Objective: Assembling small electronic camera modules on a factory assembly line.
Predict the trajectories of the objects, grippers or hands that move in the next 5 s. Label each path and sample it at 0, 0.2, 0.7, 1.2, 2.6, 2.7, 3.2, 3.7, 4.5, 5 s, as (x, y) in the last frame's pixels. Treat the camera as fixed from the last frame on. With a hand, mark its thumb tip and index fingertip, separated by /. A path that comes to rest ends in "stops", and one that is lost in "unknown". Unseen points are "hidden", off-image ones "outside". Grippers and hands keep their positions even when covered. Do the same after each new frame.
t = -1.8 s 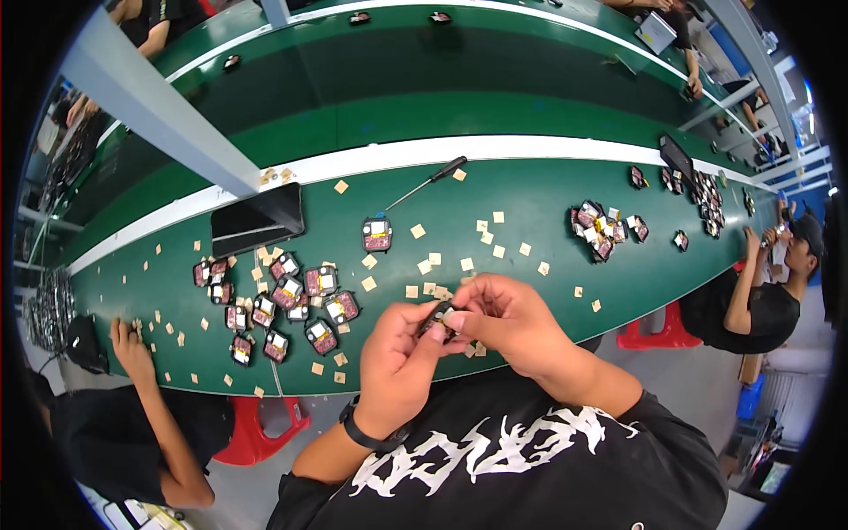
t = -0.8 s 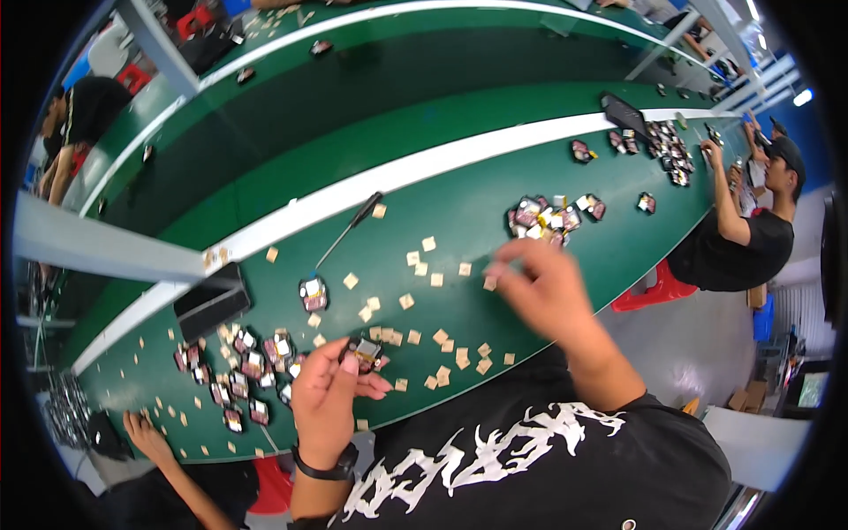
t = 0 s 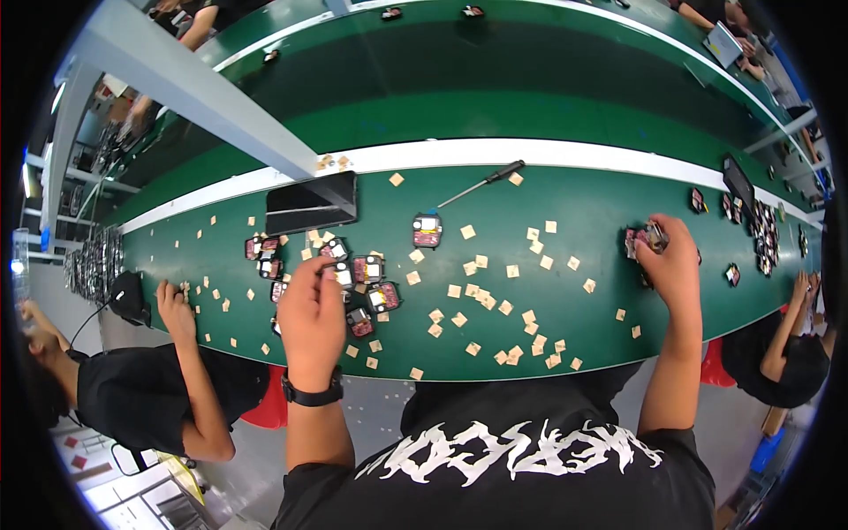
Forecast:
black module with red circuit board: (331, 270) (274, 265) (265, 255) (302, 259) stops
black module with red circuit board: (651, 238) (652, 235) (635, 238) (530, 303) (523, 316) (525, 318) (531, 323) (541, 321) (559, 332) (542, 335)
metal tweezers: hidden hidden hidden (571, 286) (547, 332) (548, 332) (557, 342) (569, 344) (587, 347) hidden
left hand: (333, 274)/(335, 264) (270, 265)/(268, 258) (278, 256)/(256, 241) (506, 300)/(521, 285) (520, 330)/(531, 301) (523, 330)/(533, 301) (524, 332)/(539, 308) (530, 327)/(541, 305) (554, 343)/(565, 324) (539, 346)/(552, 327)
right hand: (644, 242)/(655, 219) (644, 240)/(657, 223) (638, 236)/(642, 223) (554, 300)/(548, 290) (551, 342)/(557, 334) (553, 345)/(560, 337) (559, 353)/(565, 336) (562, 338)/(562, 334) (570, 347)/(576, 336) (550, 340)/(562, 338)

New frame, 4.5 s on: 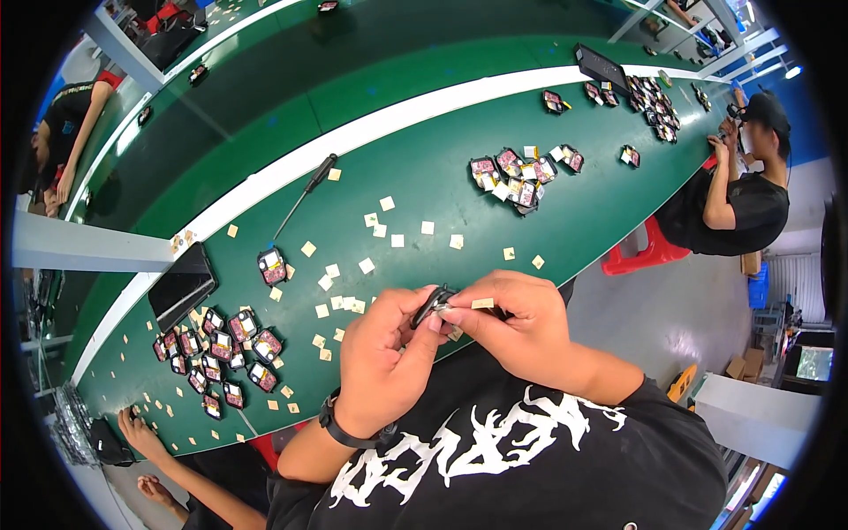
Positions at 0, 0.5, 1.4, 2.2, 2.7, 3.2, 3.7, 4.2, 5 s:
black module with red circuit board: (432, 307) (419, 316) (192, 345) hidden hidden hidden hidden hidden hidden
black module with red circuit board: hidden hidden (481, 183) (385, 306) (380, 290) (399, 298) (398, 297) (397, 301) (404, 307)
metal tweezers: (470, 309) hidden hidden hidden hidden hidden hidden (446, 308) hidden
small square adhesive backing paper: hidden hidden hidden hidden hidden hidden (431, 278) (424, 308) (448, 259)
left hand: (433, 320)/(436, 296) (417, 331)/(425, 304) (198, 355)/(193, 344) (353, 291)/(385, 273) (382, 304)/(369, 270) (394, 310)/(385, 284) (392, 306)/(384, 278) (396, 309)/(391, 285) (404, 321)/(403, 302)
right hand: (452, 317)/(452, 304) (430, 317)/(445, 309) (480, 198)/(468, 164) (428, 322)/(421, 307) (444, 307)/(440, 295) (421, 319)/(426, 310) (434, 302)/(439, 284) (432, 318)/(421, 305) (416, 306)/(423, 303)

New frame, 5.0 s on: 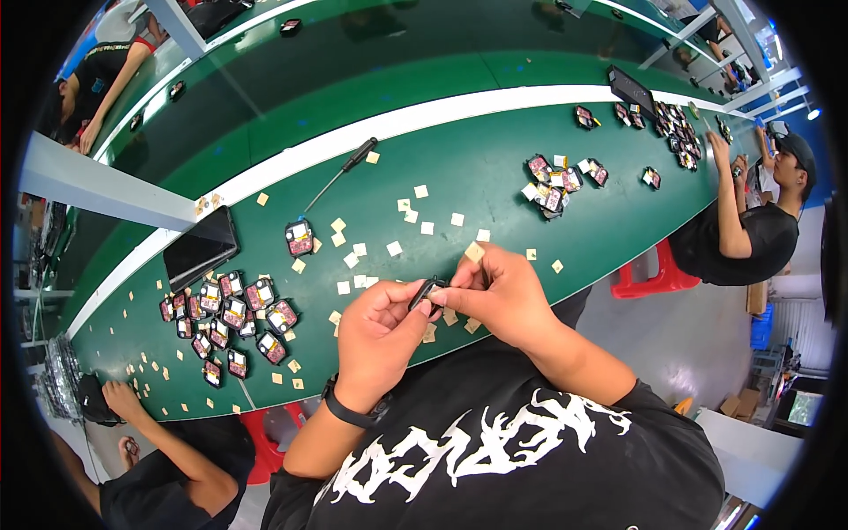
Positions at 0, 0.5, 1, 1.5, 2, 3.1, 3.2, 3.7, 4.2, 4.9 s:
black module with red circuit board: (427, 293) (422, 296) (426, 306) (432, 317) (427, 322) (442, 335) stops
small square adhesive backing paper: (474, 252) (459, 263) (456, 278) (463, 287) (460, 301) hidden hidden hidden hidden hidden
left hand: (425, 307)/(427, 288) (427, 310)/(428, 282) (430, 317)/(433, 286) (419, 333)/(432, 289) (410, 344)/(426, 295) (417, 353)/(443, 302) stops
right hand: (438, 293)/(445, 291) (434, 294)/(443, 292) (440, 306)/(448, 310) (443, 315)/(442, 314) (454, 321)/(454, 313) (501, 360)/(494, 342) (500, 361)/(493, 342) (501, 366)/(493, 350) (498, 365)/(485, 349) (501, 372)/(488, 350)

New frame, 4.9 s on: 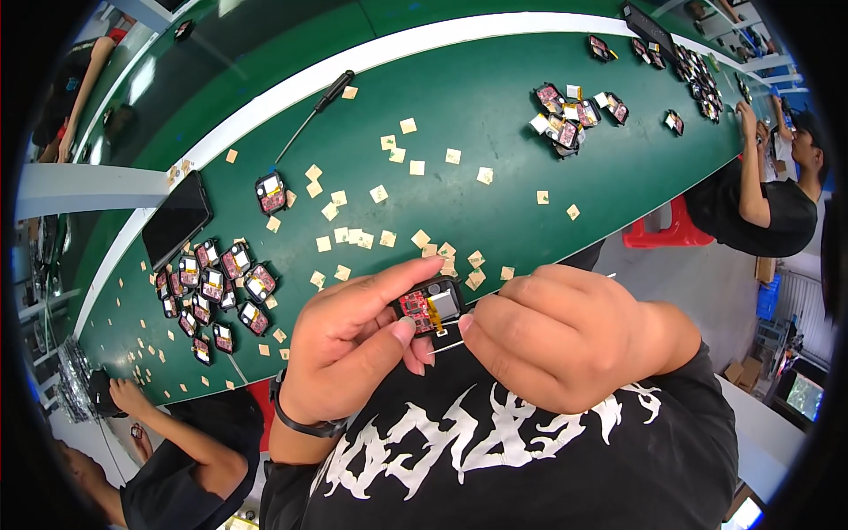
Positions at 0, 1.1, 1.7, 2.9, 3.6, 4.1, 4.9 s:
black module with red circuit board: (429, 306) (429, 313) (422, 303) (431, 301) (227, 273) (167, 299) hidden
metal tweezers: (458, 333) (455, 340) (458, 329) (454, 328) (491, 247) (468, 274) hidden
left hand: (404, 326)/(432, 264) (402, 331)/(433, 273) (414, 323)/(431, 276) (404, 320)/(431, 260) (232, 286)/(221, 264) (173, 287)/(155, 276) (372, 56)/(426, 68)
right hand: (506, 346)/(490, 321) (499, 362)/(491, 332) (505, 358)/(500, 329) (498, 354)/(492, 331) (509, 256)/(509, 248) (481, 286)/(482, 275) (362, 321)/(366, 268)

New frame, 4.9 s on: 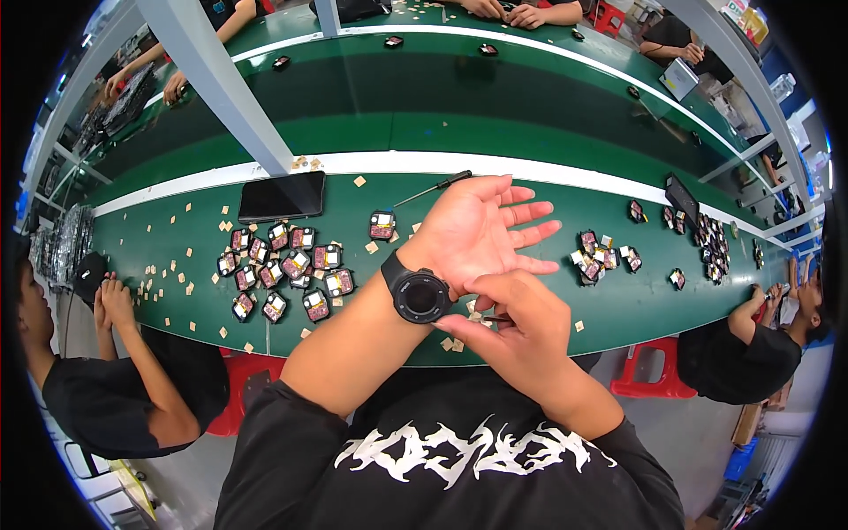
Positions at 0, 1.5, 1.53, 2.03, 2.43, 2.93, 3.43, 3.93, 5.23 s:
black module with red circuit board: hidden (585, 268) (584, 269) (522, 291) (481, 291) (483, 289) (479, 300) (481, 299) (475, 309)
metal tweezers: hidden hidden hidden hidden (523, 299) (509, 303) (509, 307) (509, 311) hidden
left hand: (509, 173)/(532, 194) (473, 298)/(470, 292) (473, 300)/(471, 294) (519, 312)/(519, 265) (485, 301)/(493, 274) (487, 300)/(496, 281) (480, 303)/(492, 279) (478, 306)/(484, 294) (466, 322)/(486, 294)
right hand: (439, 324)/(469, 287) (571, 279)/(589, 256) (570, 280)/(588, 258) (506, 308)/(531, 280) (528, 307)/(527, 301) (512, 313)/(521, 310) (523, 300)/(529, 296) (503, 316)/(506, 310) (479, 315)/(494, 307)

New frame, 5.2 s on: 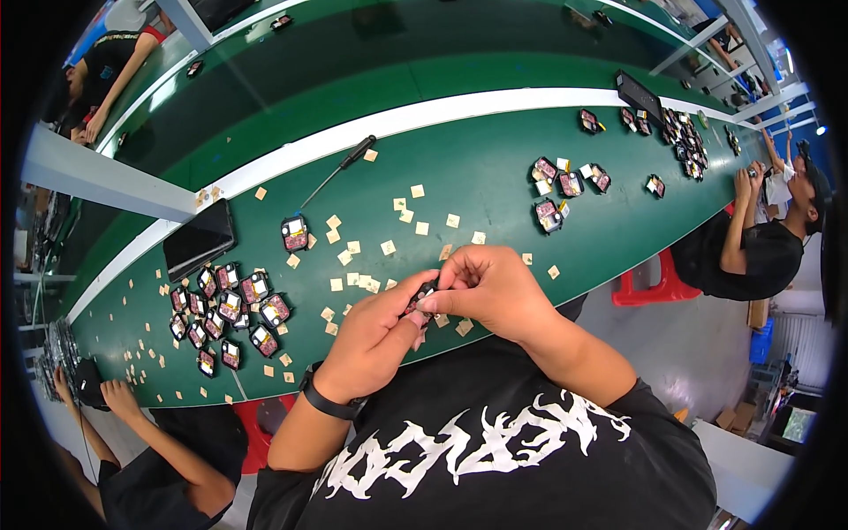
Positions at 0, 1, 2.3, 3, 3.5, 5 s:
black module with red circuit board: (423, 298) (403, 306) (384, 301) (388, 295) (380, 309) (405, 318)
metal tweezers: hidden hidden hidden (421, 303) (413, 316) (425, 333)
left hand: (416, 317)/(430, 276) (397, 319)/(404, 270) (375, 291)/(385, 283) (388, 295)/(386, 288) (374, 304)/(382, 291) (404, 336)/(415, 297)
right hand: (430, 302)/(444, 287) (422, 333)/(410, 297) (442, 308)/(452, 312) (424, 318)/(436, 303) (419, 327)/(430, 309) (449, 329)/(432, 310)

